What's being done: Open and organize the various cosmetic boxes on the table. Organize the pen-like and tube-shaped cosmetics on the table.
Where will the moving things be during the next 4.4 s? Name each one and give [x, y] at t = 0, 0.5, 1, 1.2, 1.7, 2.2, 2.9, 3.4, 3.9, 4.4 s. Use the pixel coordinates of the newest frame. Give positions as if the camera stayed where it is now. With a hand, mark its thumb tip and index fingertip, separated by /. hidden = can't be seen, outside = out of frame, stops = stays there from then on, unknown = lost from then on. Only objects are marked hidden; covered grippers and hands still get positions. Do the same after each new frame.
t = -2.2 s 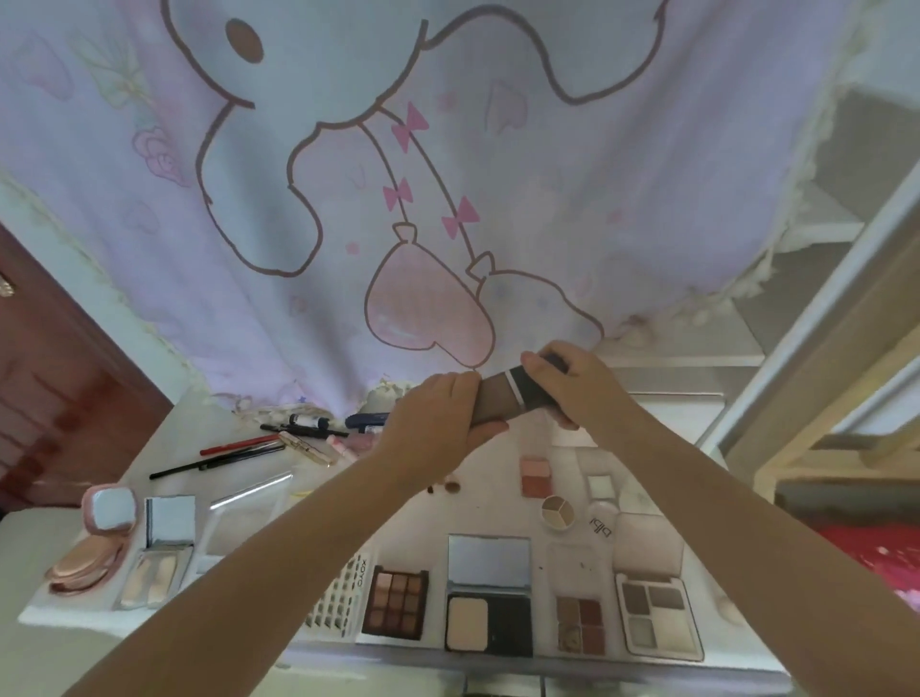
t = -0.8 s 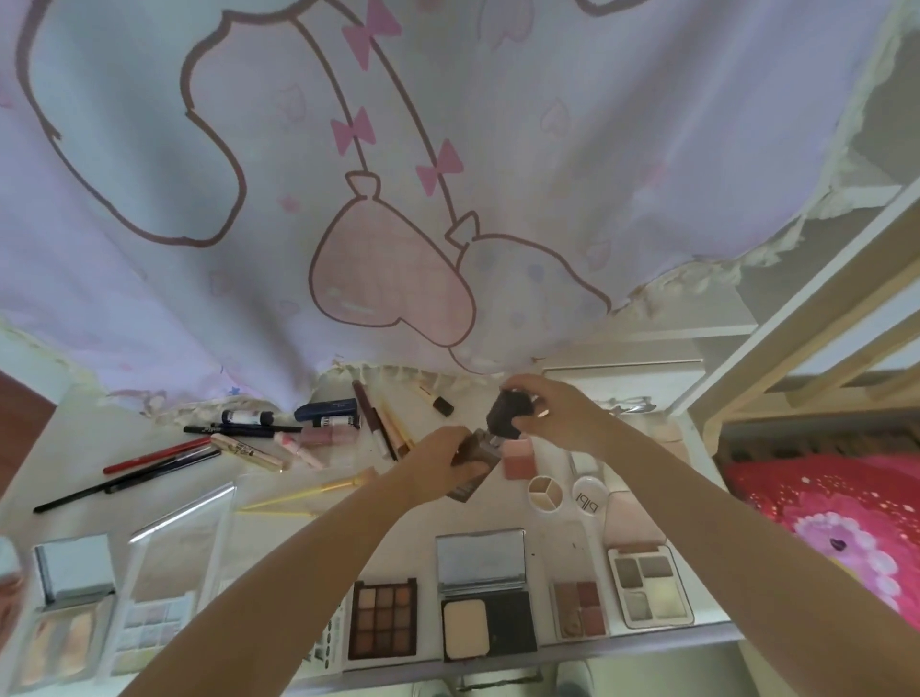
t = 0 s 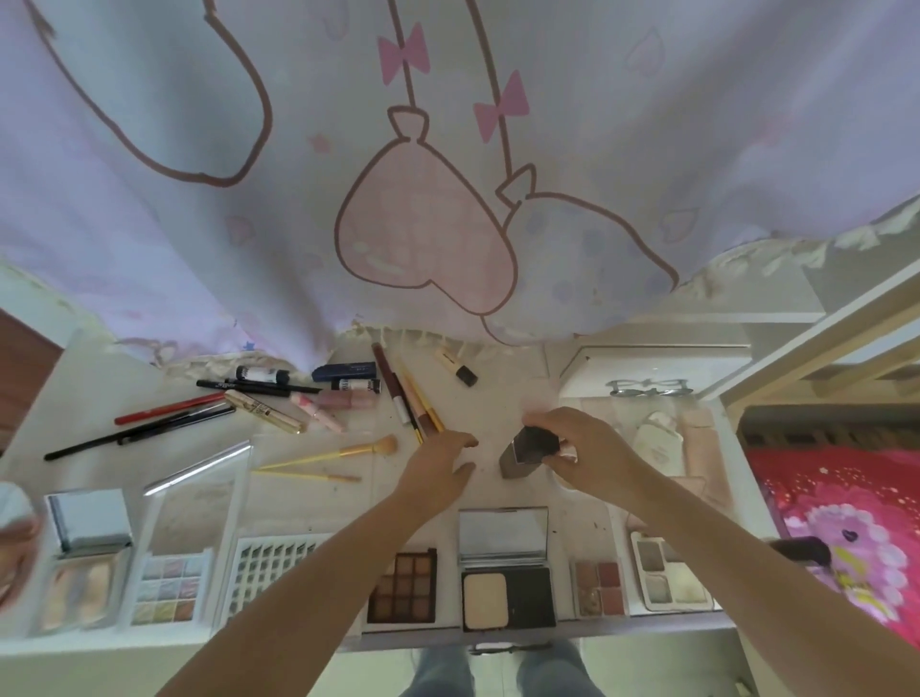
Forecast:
silver makeup pen: [198, 469] [198, 469] [198, 469] [198, 469] [198, 469] [185, 466] [245, 428] [308, 391] [123, 318] outside
black eyeliner pen: [177, 425] [177, 425] [177, 425] [177, 425] [177, 425] [177, 425] [215, 431] [258, 431] [242, 427] [242, 427]
long black makeup pencil: [129, 433] [129, 433] [129, 433] [129, 433] [129, 433] [129, 433] [223, 419] [274, 417] [249, 415] [249, 415]
red makeup pencil: [170, 408] [170, 408] [170, 408] [170, 408] [170, 408] [170, 408] [242, 401] [261, 401] [264, 394] [264, 394]
left hand: [469, 457]/[473, 433] [364, 484]/[366, 455] [219, 589]/[206, 553] [205, 519]/[203, 478] [122, 455]/[136, 426] [67, 438]/[82, 419] [184, 412]/[193, 402] [227, 395]/[247, 383] [115, 321]/[126, 334] outside
right hand: [541, 455]/[518, 416] [526, 458]/[510, 414] [387, 466]/[376, 450] [367, 453]/[369, 450] [227, 443]/[228, 426] [234, 438]/[231, 435] [279, 414]/[279, 405] [324, 388]/[326, 379] [162, 267]/[162, 294] outside

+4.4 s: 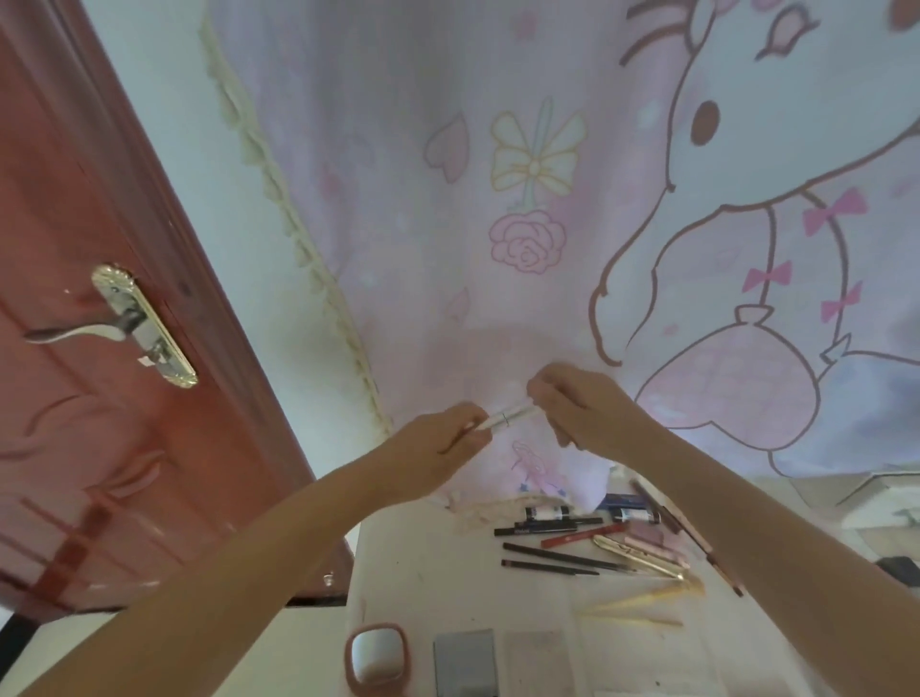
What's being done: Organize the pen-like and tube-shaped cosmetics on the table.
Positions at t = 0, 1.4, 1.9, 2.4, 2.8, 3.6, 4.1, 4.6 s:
silver makeup pen: [506, 418] [482, 429] [444, 519] [447, 548] [450, 557] [456, 566] stops
black eyeliner pen: [549, 568] [549, 568] [549, 568] [549, 568] [533, 578] [499, 462] [450, 414] [485, 449]
left hand: [490, 429]/[484, 441] [452, 435]/[429, 454] [435, 527]/[419, 545] [450, 562]/[436, 577] [455, 566]/[436, 584] [475, 453]/[455, 480] [420, 417]/[407, 445] [448, 449]/[434, 473]
right hand: [522, 381]/[528, 402] [505, 433]/[499, 426] [502, 491]/[497, 495] [555, 564]/[546, 553] [559, 568]/[550, 561] [514, 455]/[519, 450] [604, 442]/[594, 436] [545, 436]/[539, 441]

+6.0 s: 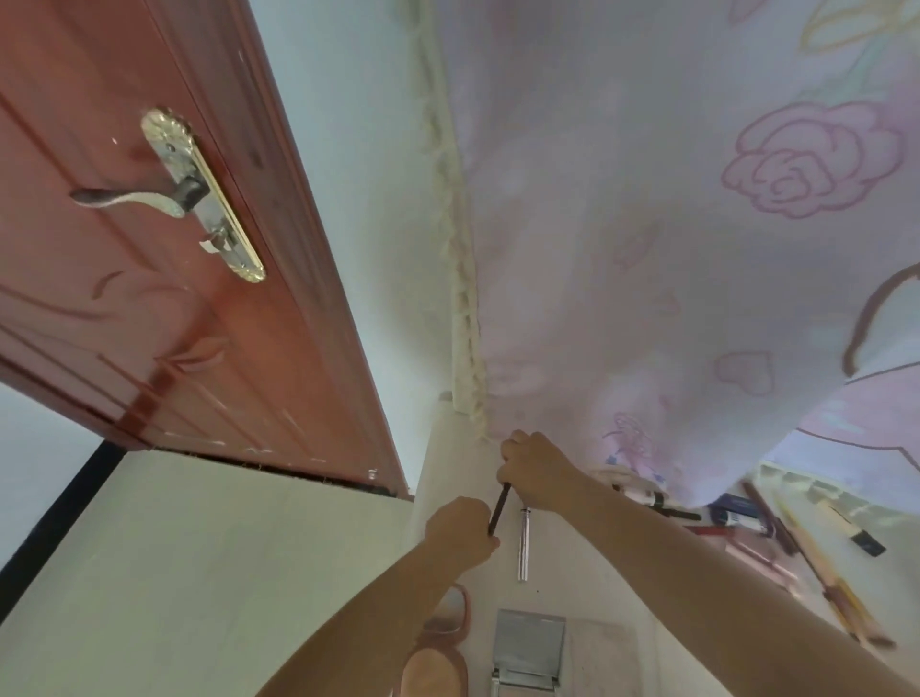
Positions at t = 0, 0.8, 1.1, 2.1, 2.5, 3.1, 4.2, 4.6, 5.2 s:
black eyeliner pen: [499, 509] [509, 510] [529, 533] stops
long black makeup pencil: [624, 541] [624, 541] [619, 552] [628, 514] [671, 519] [591, 482] [521, 500] [487, 470] [485, 519]
left hand: [495, 529]/[478, 523] [498, 518]/[490, 522] [495, 522]/[486, 514] [588, 490]/[581, 487] [618, 496]/[588, 480] [532, 461]/[507, 469] [475, 481]/[467, 490] [486, 478]/[485, 473] [486, 530]/[481, 531]
right hand: [522, 466]/[505, 470] [629, 521]/[617, 520] [657, 559]/[645, 542] [658, 517]/[637, 502] [702, 509]/[701, 514] [717, 480]/[684, 451] [557, 457]/[546, 459] [531, 413]/[518, 422] [510, 461]/[490, 467]

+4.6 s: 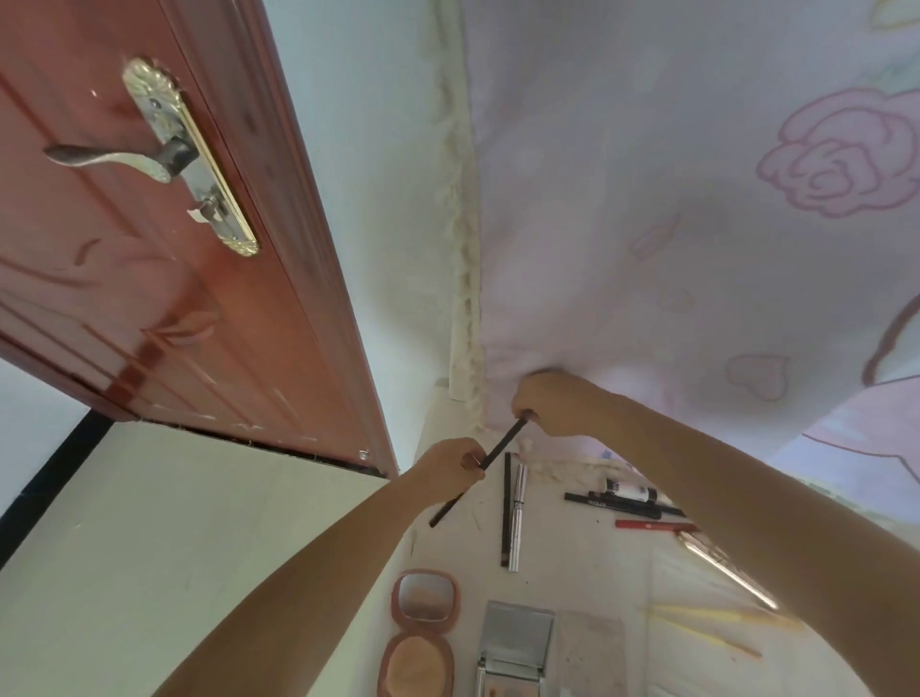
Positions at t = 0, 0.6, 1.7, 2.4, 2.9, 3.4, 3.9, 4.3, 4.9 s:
long black makeup pencil: [484, 464] [480, 512] [628, 666] stops
pale pink tube with black ends: [631, 492] hidden [657, 483] outside outside outside outside outside outside
left hand: [481, 468]/[480, 463] [479, 519]/[473, 521] [601, 475]/[601, 455] [909, 230]/[802, 287] [896, 250]/[873, 334] [899, 191]/[831, 296] outside/[899, 328] [879, 351]/[901, 364] outside
right hand: [530, 405]/[516, 413] [505, 451]/[484, 455] [666, 491]/[655, 465] outside outside outside outside outside outside

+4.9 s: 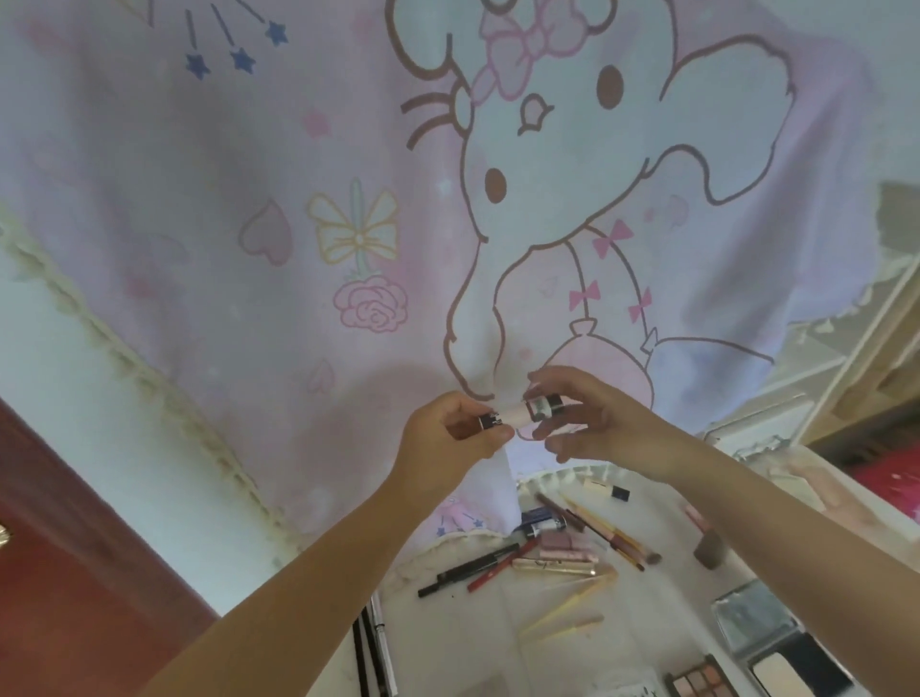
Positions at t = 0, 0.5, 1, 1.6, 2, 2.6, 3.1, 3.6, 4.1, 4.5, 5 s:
pale pink tube with black ends: [519, 414] [589, 462] [652, 449] hidden hidden [659, 471] stops
beige concealer tube with black cap: [607, 489] [607, 489] [607, 489] [607, 489] [607, 489] [598, 493] [578, 508] [554, 438] [537, 381] [506, 344] [510, 334]
left hand: [507, 436]/[497, 421] [579, 477]/[572, 465] [626, 455]/[608, 450] [596, 535]/[588, 527] [574, 524]/[568, 517] [557, 554]/[532, 517] [567, 518]/[552, 496] [522, 409]/[539, 449] [506, 351]/[519, 375] [477, 325]/[487, 341] [484, 326]/[490, 334]
right hand: [536, 435]/[524, 393] [607, 450]/[603, 459] [674, 452]/[662, 443] [662, 468]/[654, 462] [659, 461]/[656, 468] [612, 498]/[607, 496] [598, 498]/[593, 500] [583, 404]/[571, 411] [549, 350]/[563, 386] [529, 353]/[527, 332] [534, 319]/[525, 353]

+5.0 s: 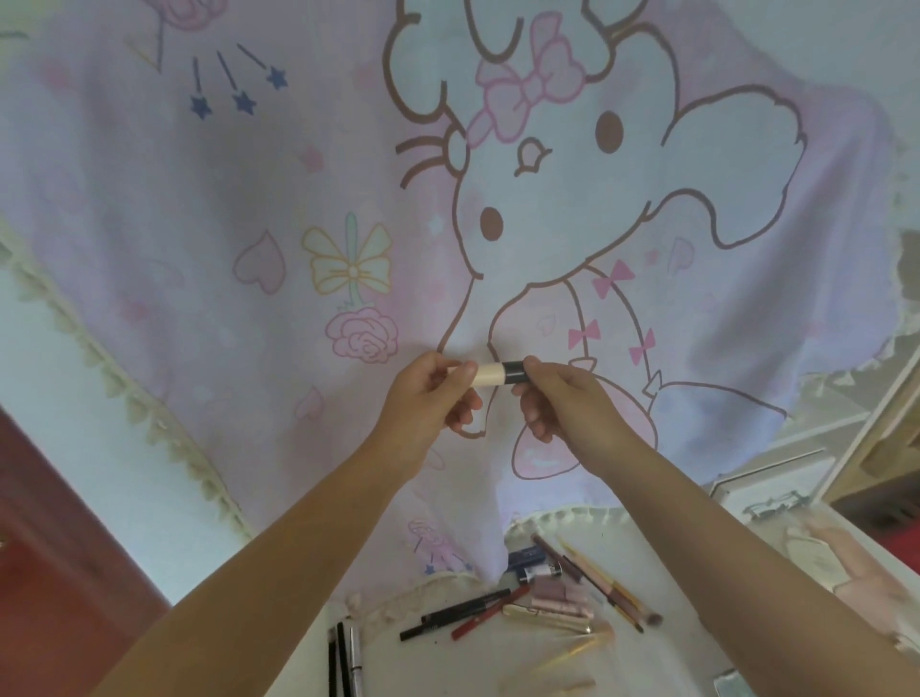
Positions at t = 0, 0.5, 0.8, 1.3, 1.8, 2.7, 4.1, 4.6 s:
beige concealer tube with black cap: [496, 374] [503, 385] [507, 394] [516, 398] [576, 435] hidden [673, 535] [673, 535]
navy blue cosmetic tube: [526, 556] [526, 556] [526, 556] [526, 556] [526, 556] [526, 556] [524, 555] [507, 499]
left hand: [469, 364]/[474, 373] [476, 369]/[483, 380] [477, 380]/[484, 394] [488, 383]/[493, 395] [510, 418]/[517, 443] [543, 598]/[536, 579] [505, 587]/[502, 580] [522, 505]/[529, 512]
right hand: [522, 359]/[510, 395] [527, 381]/[518, 387] [531, 382]/[521, 378] [537, 386]/[527, 400] [598, 432]/[586, 423] [683, 525]/[669, 518] [552, 568]/[541, 543] [554, 523]/[552, 533]

